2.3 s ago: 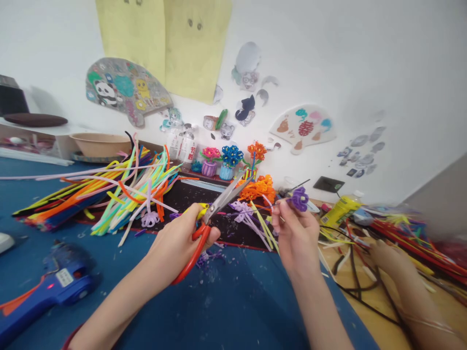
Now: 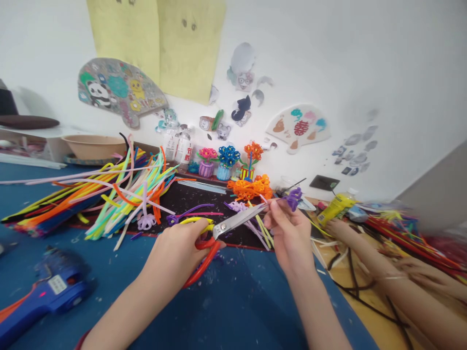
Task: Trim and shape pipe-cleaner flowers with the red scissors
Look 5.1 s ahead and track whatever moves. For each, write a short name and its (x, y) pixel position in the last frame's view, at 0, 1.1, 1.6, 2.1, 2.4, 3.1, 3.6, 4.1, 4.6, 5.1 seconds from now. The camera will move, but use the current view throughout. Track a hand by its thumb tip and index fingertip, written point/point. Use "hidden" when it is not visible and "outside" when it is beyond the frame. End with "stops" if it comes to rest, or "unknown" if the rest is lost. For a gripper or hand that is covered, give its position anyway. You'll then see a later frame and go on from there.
red and yellow handled scissors: (218, 229) (218, 230) (216, 225) (207, 223) (211, 224) (211, 220) (220, 233) stops
dark purple pipe-cleaner flower: (293, 198) (294, 199) (295, 197) (279, 198) (275, 199) (281, 199) (301, 192) (314, 197) stops
left hand: (216, 242)/(204, 243) (213, 241)/(203, 244) (218, 238)/(197, 246) (221, 229)/(212, 247) (227, 233)/(210, 250) (222, 231)/(212, 242) (227, 253)/(213, 247) (228, 255)/(215, 244) (229, 254)/(212, 247) (226, 253)/(210, 247)
right hand: (272, 204)/(274, 204) (274, 203)/(275, 205) (275, 203)/(277, 203) (261, 207)/(263, 209) (257, 209)/(257, 211) (252, 212)/(252, 216) (273, 203)/(274, 208) (277, 202)/(279, 208) stops

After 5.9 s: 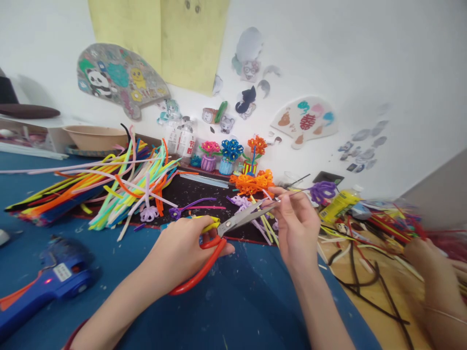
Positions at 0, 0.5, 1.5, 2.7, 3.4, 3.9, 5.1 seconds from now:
red and yellow handled scissors: (223, 228) (223, 228) (223, 229) (218, 215) (218, 214) (223, 223) (225, 227)
left hand: (231, 248)/(206, 247) (228, 246)/(206, 245) (223, 243)/(202, 246) (217, 235)/(207, 228) (218, 228)/(205, 211) (224, 239)/(211, 229) (226, 242)/(208, 243)

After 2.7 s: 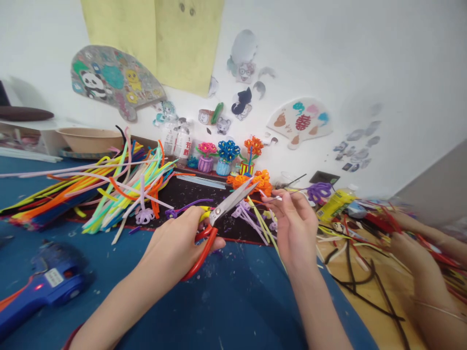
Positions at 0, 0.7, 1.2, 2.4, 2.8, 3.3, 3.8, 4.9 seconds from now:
red and yellow handled scissors: (214, 217) (213, 216) (219, 225) (221, 229) stops
dark purple pipe-cleaner flower: (319, 193) (310, 191) stops
left hand: (213, 237)/(203, 230) (214, 230)/(201, 213) (220, 241)/(207, 231) (221, 244)/(203, 245) (219, 242)/(200, 247) (222, 244)/(207, 238) (214, 244)/(208, 246) (219, 248)/(205, 247)

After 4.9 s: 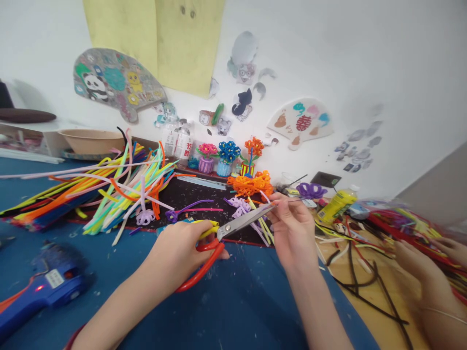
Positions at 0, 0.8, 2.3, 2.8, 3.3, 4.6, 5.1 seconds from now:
red and yellow handled scissors: (223, 231) (220, 226) (223, 215) (213, 212) (205, 208) (222, 229) (222, 230)
dark purple pipe-cleaner flower: (311, 191) (309, 190) (253, 196) (246, 187) (277, 191) (279, 199) (278, 198)
left hand: (220, 249)/(206, 249) (222, 246)/(201, 248) (237, 253)/(230, 235) (228, 246)/(222, 230) (218, 237)/(203, 224) (208, 242)/(202, 240) (208, 242)/(201, 245)
right hand: (281, 201)/(281, 206) (283, 198)/(282, 204) (229, 225)/(238, 236) (231, 228)/(233, 230) (244, 216)/(246, 217) (246, 217)/(247, 215) (247, 220)/(246, 220)

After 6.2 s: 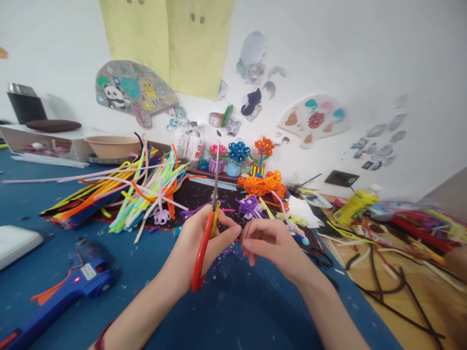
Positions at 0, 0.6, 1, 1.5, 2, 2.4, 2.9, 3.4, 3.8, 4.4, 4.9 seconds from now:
red and yellow handled scissors: (214, 209) (207, 201) (220, 214) (227, 220) (233, 228) (233, 227) (233, 228) (232, 224) (235, 226) stops
dark purple pipe-cleaner flower: (249, 206) (242, 212) (249, 207) (298, 194) (295, 195) (292, 195) (294, 195) (299, 190) (300, 196) (294, 196) (295, 195)
left hand: (243, 227)/(229, 229) (238, 226)/(222, 226) (242, 235)/(229, 236) (230, 236)/(216, 227) (235, 243)/(218, 238) (234, 242)/(217, 238) (232, 242)/(213, 242) (232, 240)/(221, 234) (233, 240)/(219, 236) (231, 240)/(218, 234) (234, 243)/(220, 237)
right hand: (240, 245)/(246, 250) (233, 258)/(239, 263) (237, 248)/(241, 254) (263, 215)/(265, 222) (265, 219)/(264, 224) (263, 217)/(261, 225) (264, 217)/(262, 222) (267, 214)/(268, 222) (266, 222)/(266, 226) stops

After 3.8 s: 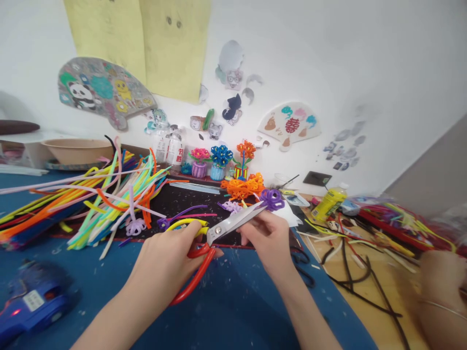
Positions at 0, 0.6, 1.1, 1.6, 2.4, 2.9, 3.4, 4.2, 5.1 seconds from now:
red and yellow handled scissors: (213, 233) (211, 234) (212, 234) (211, 236) (208, 235) (193, 219) (171, 208) (174, 208) (115, 201)
dark purple pipe-cleaner flower: (272, 199) (267, 200) (268, 198) (267, 199) (264, 201) (277, 193) (258, 193) (206, 221) (163, 198)
left hand: (211, 247)/(196, 245) (209, 248)/(196, 243) (211, 251)/(197, 245) (212, 252)/(197, 247) (208, 252)/(192, 247) (188, 231)/(178, 220) (194, 215)/(185, 230) (210, 226)/(192, 224) (170, 205)/(150, 209)
right hand: (242, 227)/(241, 231) (241, 227)/(239, 230) (240, 227)/(240, 231) (241, 228)/(239, 231) (241, 226)/(240, 232) (249, 210)/(252, 217) (239, 224)/(243, 232) (206, 255)/(209, 264) (220, 275)/(234, 288)

